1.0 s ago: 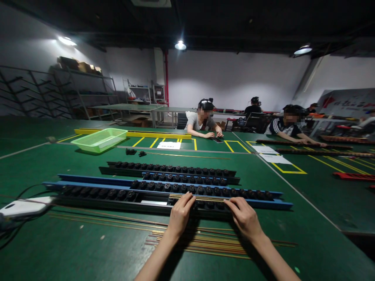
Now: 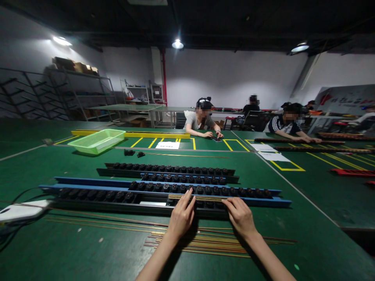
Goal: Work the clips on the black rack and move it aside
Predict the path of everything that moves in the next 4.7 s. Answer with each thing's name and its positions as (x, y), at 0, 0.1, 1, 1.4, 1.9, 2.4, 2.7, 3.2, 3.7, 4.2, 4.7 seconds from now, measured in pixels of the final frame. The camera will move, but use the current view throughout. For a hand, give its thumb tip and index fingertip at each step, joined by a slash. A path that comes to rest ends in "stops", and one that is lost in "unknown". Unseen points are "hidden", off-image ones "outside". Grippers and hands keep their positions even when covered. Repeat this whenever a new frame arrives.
right hand: (232, 207)/(223, 202) (232, 207)/(223, 202) (209, 212)/(212, 194) (200, 208)/(204, 191) (205, 206)/(209, 189) (212, 203)/(218, 188) (217, 202)/(223, 188) (224, 202)/(231, 188) (224, 202)/(230, 189) (217, 206)/(224, 190) (214, 206)/(219, 190)

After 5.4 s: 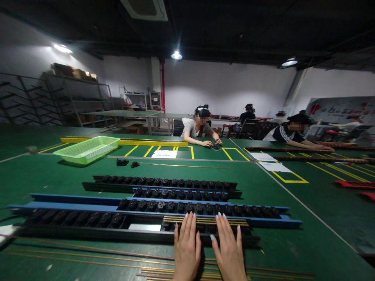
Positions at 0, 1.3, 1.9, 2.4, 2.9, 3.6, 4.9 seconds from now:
right hand: (212, 237)/(217, 218) (201, 243)/(203, 222) (210, 240)/(214, 220) (219, 237)/(222, 218) (221, 236)/(226, 218) (225, 235)/(231, 216) (233, 233)/(241, 215)

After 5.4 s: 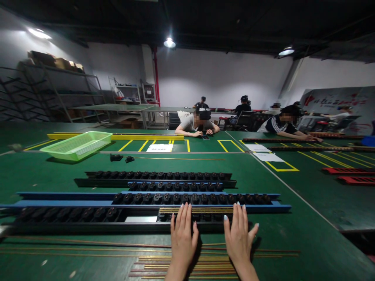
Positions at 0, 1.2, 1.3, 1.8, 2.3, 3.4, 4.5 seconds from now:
right hand: (227, 219)/(237, 204) (218, 222)/(226, 206) (217, 222)/(225, 206) (211, 225)/(219, 207) (207, 227)/(215, 208) (201, 230)/(208, 209) (196, 230)/(200, 209)

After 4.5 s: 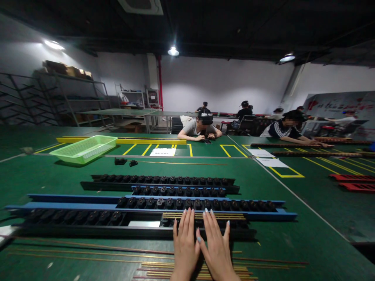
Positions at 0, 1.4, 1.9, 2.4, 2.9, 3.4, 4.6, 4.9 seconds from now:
left hand: (193, 230)/(194, 212) (194, 227)/(193, 210) (187, 225)/(183, 209) (180, 223)/(175, 208) (176, 223)/(171, 208) (181, 225)/(180, 209) (196, 231)/(197, 213) (198, 233)/(201, 214)

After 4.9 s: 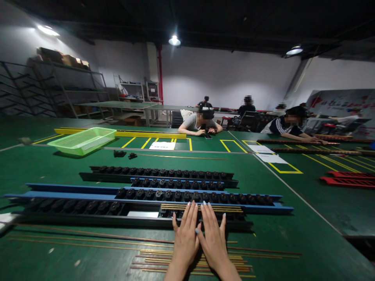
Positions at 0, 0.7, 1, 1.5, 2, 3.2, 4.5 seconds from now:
right hand: (196, 228)/(200, 208) (200, 227)/(206, 207) (204, 225)/(207, 206) (211, 222)/(216, 204) (219, 220)/(222, 203) (227, 218)/(234, 202) (211, 222)/(220, 204)

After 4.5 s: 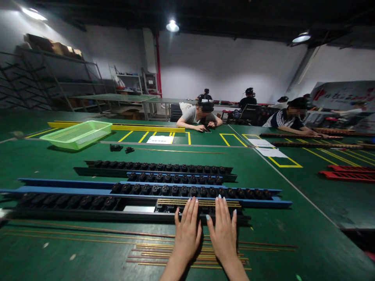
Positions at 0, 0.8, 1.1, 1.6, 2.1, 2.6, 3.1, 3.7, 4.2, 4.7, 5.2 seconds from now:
left hand: (197, 220)/(199, 202) (193, 223)/(199, 203) (193, 222)/(199, 203) (194, 220)/(198, 202) (192, 219)/(194, 201) (187, 215)/(187, 199) (182, 213)/(181, 197) (176, 210)/(172, 195) (172, 208)/(166, 194) (171, 208)/(165, 195) (175, 209)/(170, 195)
right hand: (209, 216)/(218, 199) (198, 224)/(200, 204) stops

